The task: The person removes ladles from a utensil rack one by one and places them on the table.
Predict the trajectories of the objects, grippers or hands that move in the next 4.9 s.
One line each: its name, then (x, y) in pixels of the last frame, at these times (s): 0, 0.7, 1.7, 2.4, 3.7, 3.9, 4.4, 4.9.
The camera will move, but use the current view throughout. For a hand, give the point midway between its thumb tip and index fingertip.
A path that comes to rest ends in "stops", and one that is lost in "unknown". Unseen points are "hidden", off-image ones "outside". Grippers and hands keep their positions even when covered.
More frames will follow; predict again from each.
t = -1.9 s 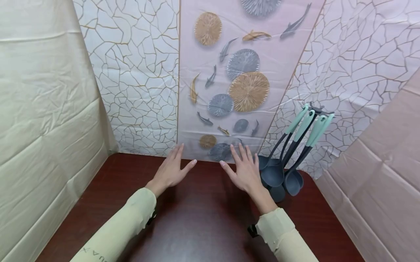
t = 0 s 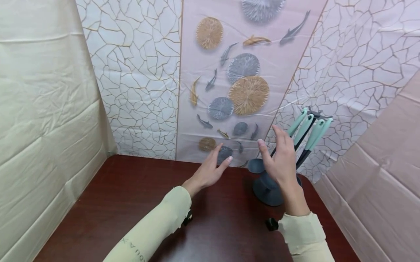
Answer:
utensil rack with hanging ladles: (295, 146) (295, 146) (295, 146) (295, 146) (295, 146) (295, 146) (289, 154) (291, 154)
left hand: (231, 149) (238, 143) (249, 146) (263, 148) (284, 164) (285, 166) (286, 166) (289, 166)
right hand: (270, 133) (294, 125) (337, 131) (332, 139) (303, 143) (301, 144) (300, 147) (296, 152)

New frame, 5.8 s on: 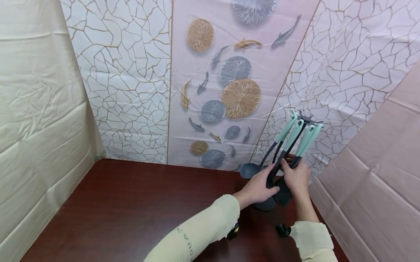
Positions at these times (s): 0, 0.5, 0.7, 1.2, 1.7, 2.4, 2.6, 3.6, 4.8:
utensil rack with hanging ladles: (280, 161) (280, 160) (279, 160) (275, 159) (268, 157) (252, 156) (246, 157) (213, 160) (187, 164)
gray ladle with mint handle: (297, 159) (295, 159) (294, 160) (291, 158) (286, 156) (269, 154) (262, 154) (229, 158) (203, 159)
left hand: (279, 174) (278, 173) (277, 172) (274, 169) (268, 169) (252, 169) (247, 168) (216, 172) (192, 171)
right hand: (288, 155) (287, 156) (285, 156) (282, 155) (275, 153) (256, 151) (249, 152) (217, 156) (190, 158)

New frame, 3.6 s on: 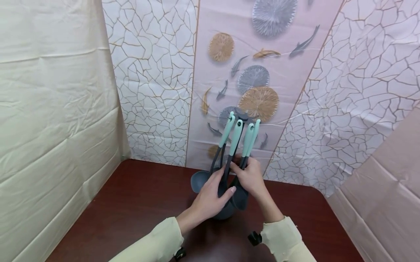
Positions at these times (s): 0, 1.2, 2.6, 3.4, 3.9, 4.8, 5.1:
utensil rack with hanging ladles: (230, 163) (206, 165) stops
gray ladle with mint handle: (245, 161) (220, 161) stops
left hand: (233, 174) (210, 172) (207, 168) (191, 145) (198, 150) (208, 156) (209, 156)
right hand: (234, 159) (208, 160) (216, 158) (226, 162) (227, 167) (230, 166) (230, 165)

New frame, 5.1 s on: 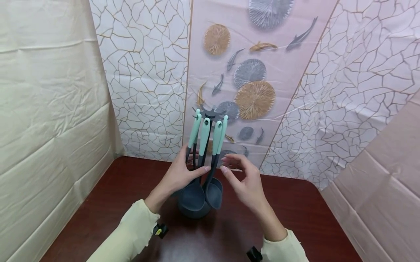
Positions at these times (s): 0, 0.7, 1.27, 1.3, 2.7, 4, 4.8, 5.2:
right hand: (227, 162) (228, 156) (225, 149) (225, 149) (221, 155) (223, 157) stops

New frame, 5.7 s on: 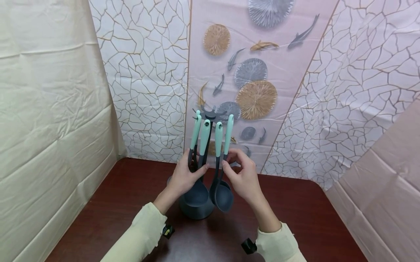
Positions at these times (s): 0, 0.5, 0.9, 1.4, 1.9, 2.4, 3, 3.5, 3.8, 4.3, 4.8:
gray ladle with mint handle: (224, 159) (226, 160) (226, 160) (227, 161) (228, 161) (230, 161) (232, 162) (235, 163) (236, 163) (239, 163) (244, 162)
right hand: (227, 156) (228, 156) (228, 157) (230, 157) (231, 157) (232, 158) (234, 158) (237, 160) (238, 161) (242, 160) (246, 159)

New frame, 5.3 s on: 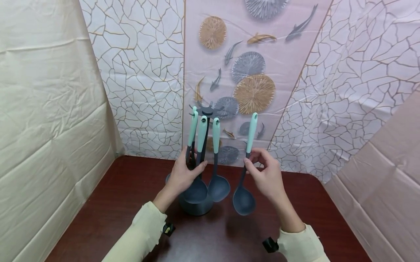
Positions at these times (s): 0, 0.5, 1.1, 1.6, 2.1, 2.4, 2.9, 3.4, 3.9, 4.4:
gray ladle with mint handle: (247, 159) (251, 159) (255, 160) (260, 161) (269, 167) (275, 170) (281, 176) (284, 181) (288, 186) (289, 190)
right hand: (249, 156) (253, 156) (257, 157) (262, 158) (271, 162) (277, 166) (282, 171) (286, 176) (289, 180) (290, 185)

